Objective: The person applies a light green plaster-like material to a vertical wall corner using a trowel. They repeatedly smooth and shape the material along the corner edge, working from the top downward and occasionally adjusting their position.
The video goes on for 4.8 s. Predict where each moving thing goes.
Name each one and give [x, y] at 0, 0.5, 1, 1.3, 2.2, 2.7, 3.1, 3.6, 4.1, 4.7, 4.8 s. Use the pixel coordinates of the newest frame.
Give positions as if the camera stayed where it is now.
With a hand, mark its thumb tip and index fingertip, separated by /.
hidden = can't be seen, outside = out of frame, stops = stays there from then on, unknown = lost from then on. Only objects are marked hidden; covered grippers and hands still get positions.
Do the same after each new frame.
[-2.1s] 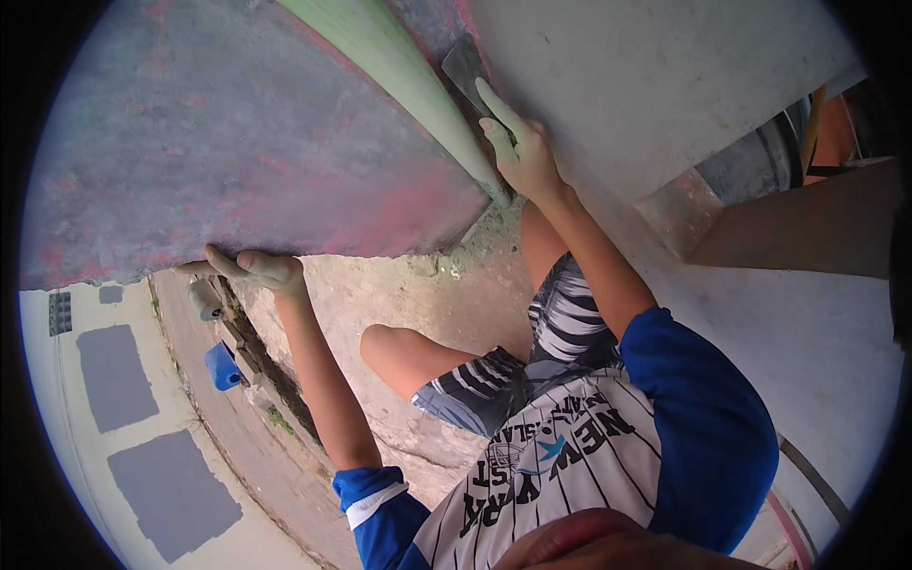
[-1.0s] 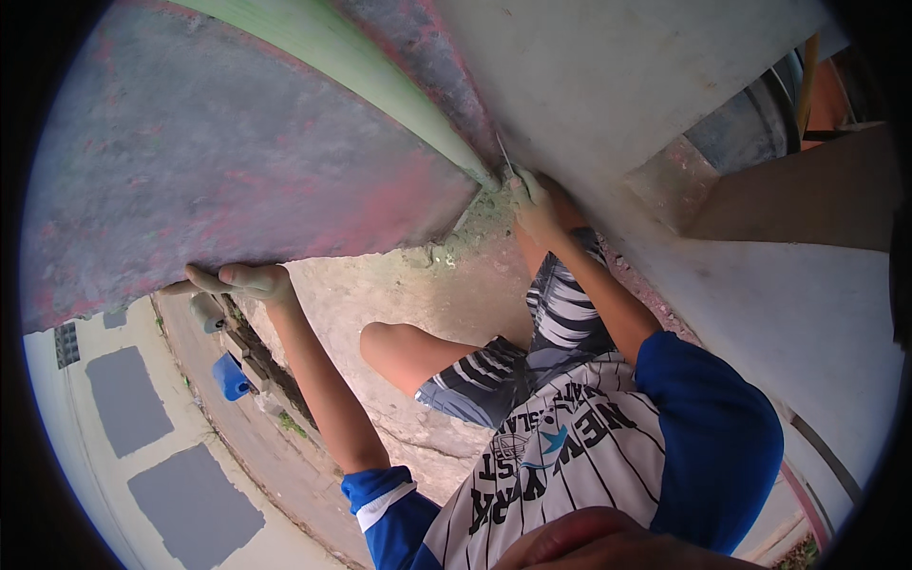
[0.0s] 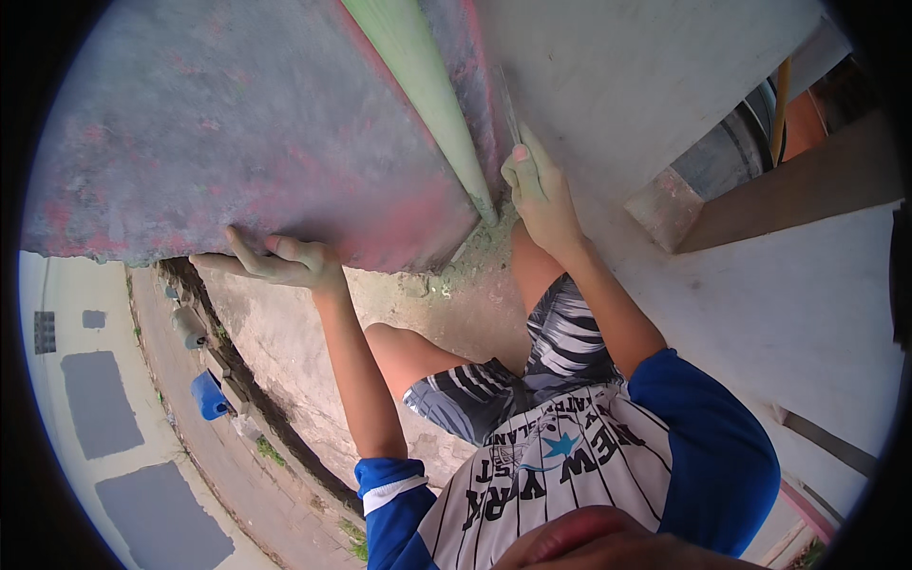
metal putty knife: [512, 114] [515, 65] [482, 28] [483, 34] [466, 34] [448, 17] [441, 18] [443, 25] outside [498, 5] [515, 83]
left hand: [271, 238]/[221, 224] [275, 254]/[231, 240] [293, 239]/[242, 225] [297, 234]/[244, 224] [294, 231]/[232, 222] [283, 233]/[223, 228] [281, 236]/[224, 231] [283, 237]/[226, 231] [280, 240]/[227, 235] [281, 244]/[235, 238] [283, 245]/[238, 237]
right hand: [517, 150]/[509, 134] [520, 113]/[517, 84] [495, 83]/[499, 40] [492, 84]/[497, 43] [471, 86]/[476, 43] [454, 73]/[460, 26] [447, 74]/[453, 24] [452, 80]/[454, 32] [501, 14]/outside [513, 45]/[496, 86] [526, 111]/[514, 147]

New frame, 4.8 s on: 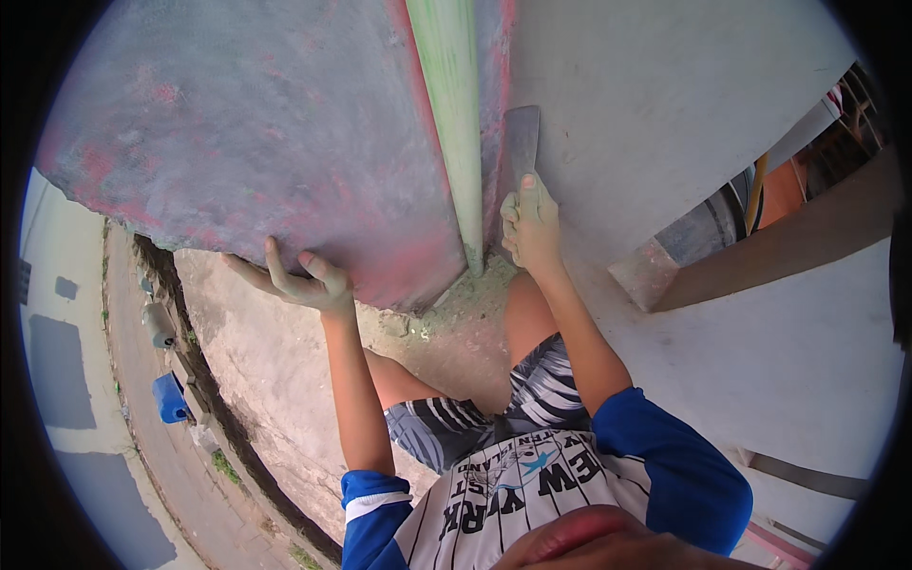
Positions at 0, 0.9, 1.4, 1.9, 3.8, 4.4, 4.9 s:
metal putty knife: [523, 145] [505, 98] outside [491, 3] outside [507, 189] outside
left hand: [302, 254]/[262, 236] [302, 257]/[270, 237] [306, 267]/[267, 251] [290, 285]/[242, 268] [301, 281]/[266, 265] unknown
right hand: [529, 171]/[514, 201] [518, 151]/[528, 106] [518, 74]/[522, 26] [503, 83]/[505, 27] [520, 14]/outside [516, 226]/[515, 199] [472, 39]/outside

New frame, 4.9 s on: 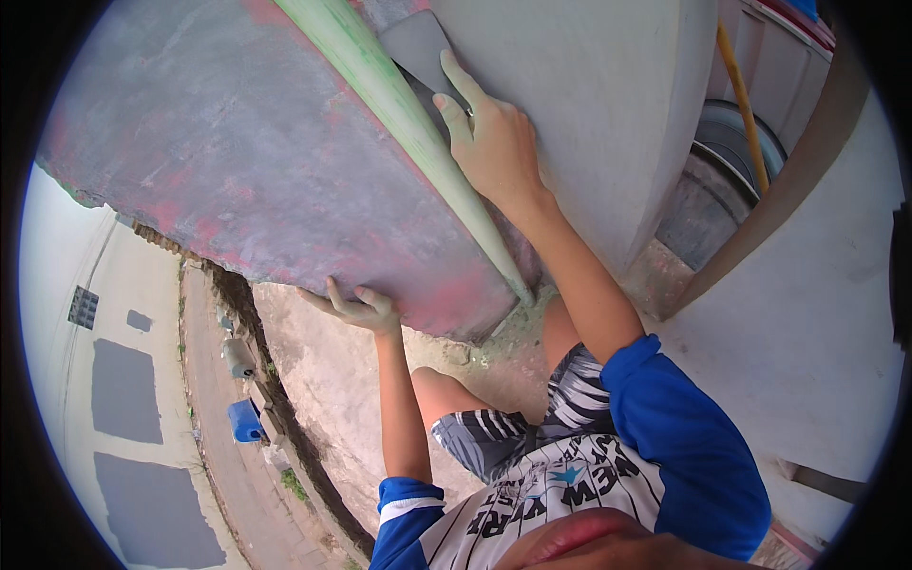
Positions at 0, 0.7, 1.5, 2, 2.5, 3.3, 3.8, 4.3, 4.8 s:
metal putty knife: [423, 54] [542, 278] [506, 213] [511, 213] [527, 248] stops
left hand: [355, 288]/[324, 276] [360, 281]/[319, 268] [365, 280]/[326, 269] [404, 284]/[363, 265] [418, 281]/[370, 258] [424, 286]/[375, 260] [424, 286]/[378, 260] [424, 288]/[385, 259] [385, 288]/[326, 286]
right hand: [441, 100]/[450, 61] [548, 294]/[548, 276] [500, 248]/[502, 228] [509, 247]/[510, 228] [522, 269]/[522, 253] [523, 267]/[525, 254] stops

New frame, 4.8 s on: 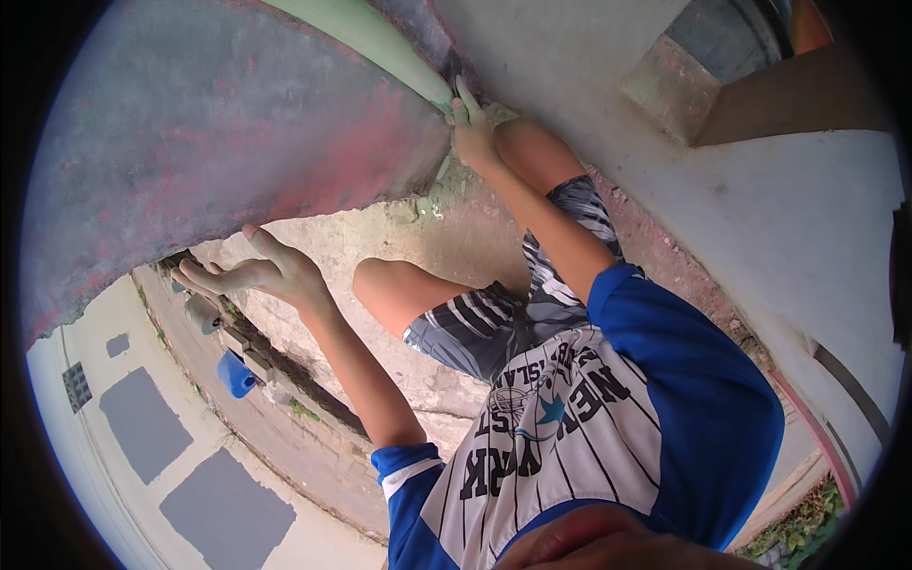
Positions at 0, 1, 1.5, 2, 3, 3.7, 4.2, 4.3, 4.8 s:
metal putty knife: [453, 71] [514, 143] [499, 117] [484, 106] [478, 109] [486, 118] [474, 101] [455, 86] [478, 113]
left hand: [249, 218]/[179, 263] [238, 222]/[193, 225] [233, 227]/[191, 198] [229, 227]/[200, 224] [282, 202]/[222, 218] [291, 201]/[221, 217] [299, 195]/[223, 219] [293, 202]/[225, 226] [285, 209]/[228, 216]
right hand: [454, 103]/[457, 84] [516, 158]/[517, 152] [511, 130]/[513, 129] [488, 116]/[496, 115] [486, 124]/[493, 111] [494, 128]/[504, 123] [478, 110]/[486, 107] [469, 105]/[477, 104] [483, 125]/[493, 121]

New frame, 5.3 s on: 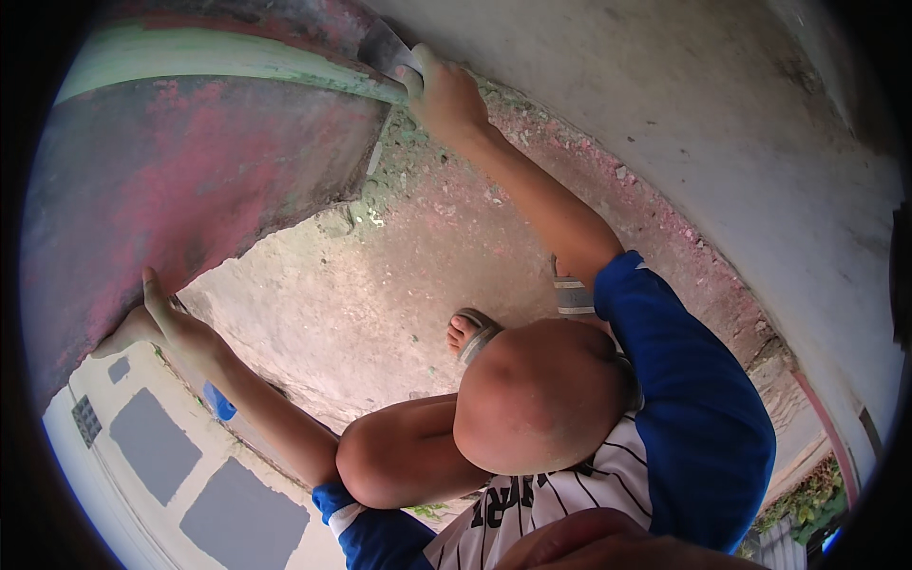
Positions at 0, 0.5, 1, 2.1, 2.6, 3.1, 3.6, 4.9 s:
metal putty knife: [388, 53] [429, 87] [355, 89] [439, 90] [427, 93] [386, 65] [399, 86] [330, 37]
left hand: [151, 260]/[91, 319] [153, 261]/[87, 314] [157, 268]/[86, 317] [453, 141]/[461, 127] [434, 130]/[448, 117] [406, 118]/[423, 103] [418, 118]/[452, 126] [365, 77]/[384, 50]
right hand: [400, 72]/[414, 63] [439, 90]/[440, 95] [355, 101]/[369, 106] [430, 95]/[429, 99] [408, 91]/[409, 96] [362, 74]/[370, 83] [369, 81]/[377, 94] [296, 40]/[308, 46]

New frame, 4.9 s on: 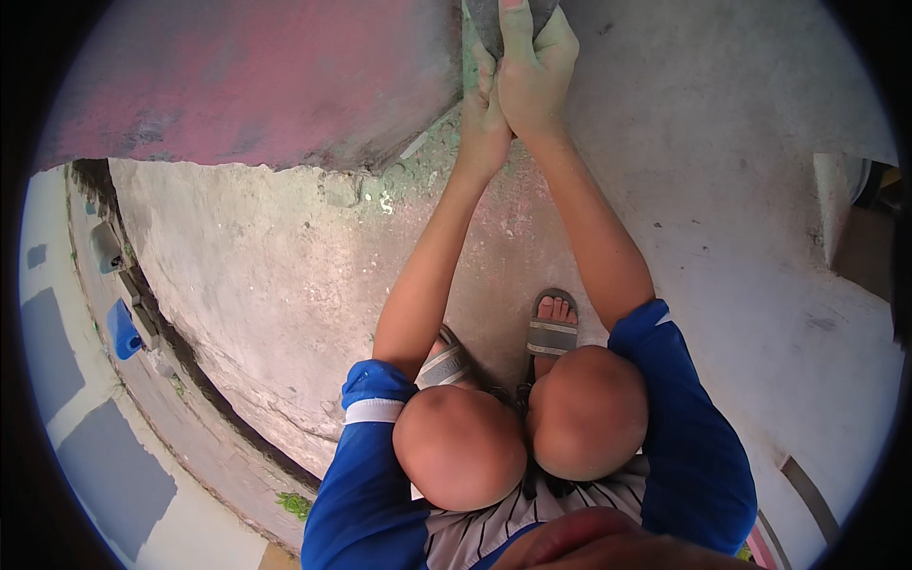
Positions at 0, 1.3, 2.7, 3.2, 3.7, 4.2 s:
metal putty knife: [502, 20] [514, 64] [516, 75] [514, 85] [507, 73] [512, 37]
left hand: [499, 72]/[512, 58] [497, 109]/[520, 143] [499, 123]/[510, 171] [493, 123]/[515, 162] [488, 113]/[512, 155] [488, 83]/[513, 131]
right hand: [503, 5]/[485, 14] [497, 49]/[491, 54] [503, 68]/[492, 78] [498, 80]/[491, 92] [495, 64]/[487, 78] [500, 25]/[484, 43]

